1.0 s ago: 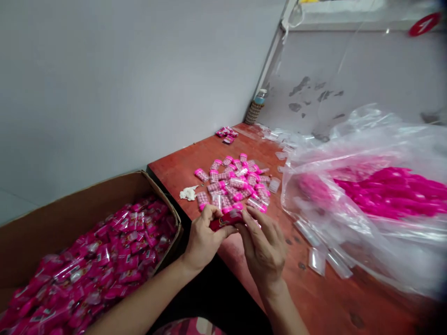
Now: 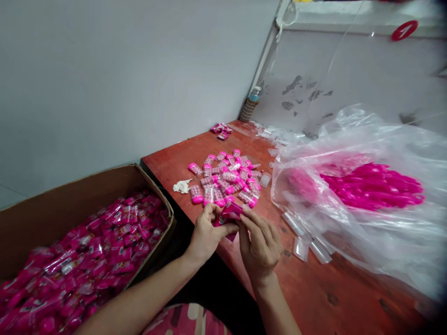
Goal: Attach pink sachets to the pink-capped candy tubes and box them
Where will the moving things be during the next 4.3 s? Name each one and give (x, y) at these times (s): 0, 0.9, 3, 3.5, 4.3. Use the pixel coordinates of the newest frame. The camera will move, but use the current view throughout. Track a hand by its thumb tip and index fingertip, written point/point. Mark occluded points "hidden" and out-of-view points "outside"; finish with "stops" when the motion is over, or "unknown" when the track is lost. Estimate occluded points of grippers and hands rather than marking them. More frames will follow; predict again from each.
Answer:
pink sachet sleeve: (229, 214) (172, 168) stops
stack of pink sachet sleeves: (233, 221) (235, 217) hidden (227, 238) (274, 244)
left hand: (237, 225)/(223, 215) (171, 156)/(171, 163) unknown
right hand: (243, 222)/(241, 217) (242, 217)/(247, 222) (219, 224)/(218, 230) (265, 230)/(251, 225) (282, 236)/(287, 248)

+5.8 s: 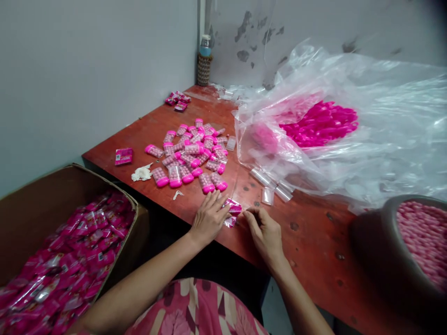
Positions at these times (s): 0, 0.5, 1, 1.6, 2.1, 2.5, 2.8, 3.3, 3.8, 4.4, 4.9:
pink sachet sleeve: (232, 207) (219, 208) (205, 212) (193, 201) (195, 198) (197, 196) (198, 197) (204, 197) (209, 192) stops
pink-capped candy tube: (219, 182) (219, 182) (218, 184) (228, 194) (218, 209) (214, 211) (220, 210) (216, 212) (218, 210) (214, 209) (213, 206)
left hand: (231, 214)/(235, 206) (220, 212)/(224, 217) (208, 214)/(209, 221) (191, 194)/(194, 197) (193, 192)/(195, 195) (197, 192)/(199, 196) (197, 193)/(199, 194) (202, 194)/(205, 200) (214, 201)/(214, 207) (217, 206)/(219, 215) (215, 204)/(215, 214)
right hand: (246, 213)/(246, 212) (225, 206)/(227, 199) (222, 183)/(209, 180) (235, 197)/(232, 189) (218, 215)/(220, 215) (213, 216)/(215, 216) (217, 218)/(220, 218) (215, 219)/(218, 219) (216, 219)/(218, 217) (218, 216)/(219, 219) (217, 215)/(218, 219)

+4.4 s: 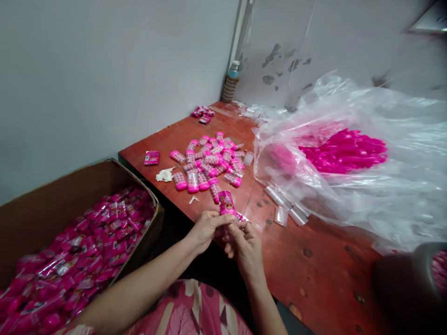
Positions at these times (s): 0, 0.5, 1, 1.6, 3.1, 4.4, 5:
pink sachet sleeve: hidden hidden hidden hidden (209, 207) (198, 203) (207, 199)
pink-capped candy tube: (216, 194) (216, 194) (216, 194) (216, 194) (216, 194) (214, 210) (216, 212)
left hand: (234, 216)/(234, 225) (231, 213)/(230, 223) (228, 219)/(229, 225) (208, 210)/(207, 198) (204, 214)/(206, 209) (192, 194)/(193, 195) (203, 195)/(203, 199)
right hand: (233, 226)/(233, 229) (232, 224)/(231, 229) (233, 228)/(233, 223) (247, 224)/(245, 227) (212, 204)/(215, 197) (214, 217)/(217, 218) (214, 219)/(217, 223)

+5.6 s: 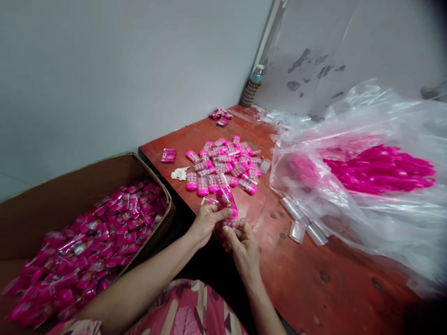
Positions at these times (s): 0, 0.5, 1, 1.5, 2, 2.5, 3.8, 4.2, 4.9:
pink sachet sleeve: (226, 198) (227, 204) (152, 197) hidden hidden hidden hidden hidden hidden
pink-capped candy tube: (230, 219) (228, 217) (157, 200) hidden hidden hidden hidden hidden hidden
pink sachet sleeve: hidden hidden hidden hidden (217, 217) (197, 209) (204, 205) (204, 204) (215, 205)
pink-capped candy tube: (223, 181) (223, 181) (223, 181) (223, 181) (223, 181) (224, 186) (236, 198) (237, 201) (219, 215)
left hand: (233, 210)/(230, 214) (231, 216)/(232, 220) (177, 207)/(185, 200) (215, 214)/(216, 208) (219, 217)/(219, 218) (201, 205)/(202, 208) (197, 196)/(197, 197) (198, 195)/(199, 196) (211, 197)/(211, 200)
right hand: (227, 228)/(231, 229) (230, 230)/(234, 224) (226, 218)/(228, 219) (230, 221)/(232, 219) (224, 213)/(225, 206) (228, 182)/(218, 181) (246, 202)/(247, 195) (232, 205)/(234, 213) (218, 221)/(219, 229)

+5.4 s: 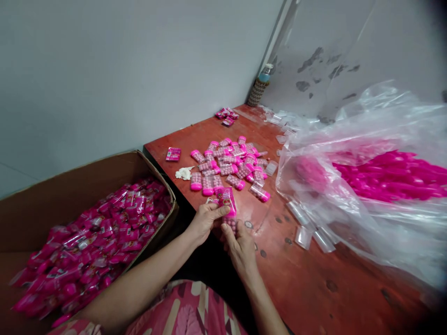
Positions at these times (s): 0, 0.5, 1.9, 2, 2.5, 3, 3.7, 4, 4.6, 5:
pink sachet sleeve: (226, 200) (230, 202) (223, 206) (220, 205) (219, 212) hidden hidden hidden hidden hidden
pink-capped candy tube: (231, 219) (232, 218) (226, 221) (223, 221) (222, 222) hidden hidden hidden hidden hidden
pink sachet sleeve: hidden hidden hidden hidden hidden hidden (232, 219) (229, 221) (219, 214) (214, 208)
pink-capped candy tube: (260, 193) (260, 193) (260, 193) (260, 193) (260, 193) (260, 193) (260, 193) (258, 190) (256, 205) (244, 217)
left hand: (230, 208)/(228, 213) (235, 214)/(233, 223) (229, 218)/(231, 227) (228, 219)/(229, 227) (228, 227)/(228, 238) (212, 214)/(214, 202) (229, 219)/(230, 211) (231, 219)/(229, 226) (216, 203)/(216, 206) (210, 199)/(209, 201)
right hand: (225, 225)/(227, 232) (229, 226)/(228, 234) (233, 232)/(230, 231) (230, 233)/(230, 232) (226, 229)/(231, 232) (237, 225)/(237, 230) (237, 216)/(241, 208) (250, 196)/(250, 189) (253, 207)/(265, 205) (249, 216)/(245, 228)

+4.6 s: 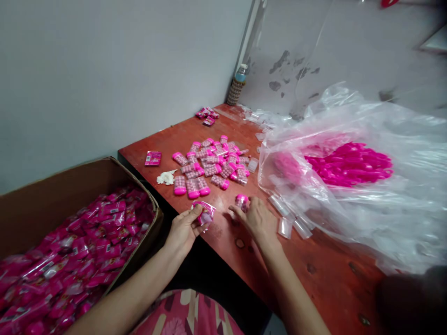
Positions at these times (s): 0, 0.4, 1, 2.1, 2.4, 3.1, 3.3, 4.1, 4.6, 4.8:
pink sachet sleeve: (205, 217) (200, 212) (209, 205) (207, 214) hidden hidden hidden hidden hidden hidden
pink-capped candy tube: (242, 203) (230, 216) (214, 224) (213, 224) hidden hidden hidden hidden hidden hidden
pink sachet sleeve: hidden hidden hidden hidden hidden (214, 213) (212, 218) (195, 214) (197, 209) (203, 206)
pink-capped candy tube: (220, 182) (220, 182) (220, 182) (220, 182) (220, 182) (220, 182) (220, 182) (231, 194) (214, 215) (211, 218)
left hand: (201, 206)/(202, 209) (195, 203)/(194, 205) (203, 203)/(207, 208) (213, 223)/(216, 232) (175, 215)/(183, 205) (211, 220)/(211, 205) (211, 219)/(210, 225) (194, 204)/(194, 209) (193, 201)/(193, 203) (197, 202)/(198, 204)
right hand: (238, 205)/(249, 202) (234, 216)/(232, 228) (219, 228)/(213, 239) (217, 227)/(219, 225) (221, 222)/(220, 223) (220, 212)/(223, 204) (216, 213)/(216, 206) (230, 197)/(239, 191) (217, 220)/(215, 230) (212, 224)/(210, 232)

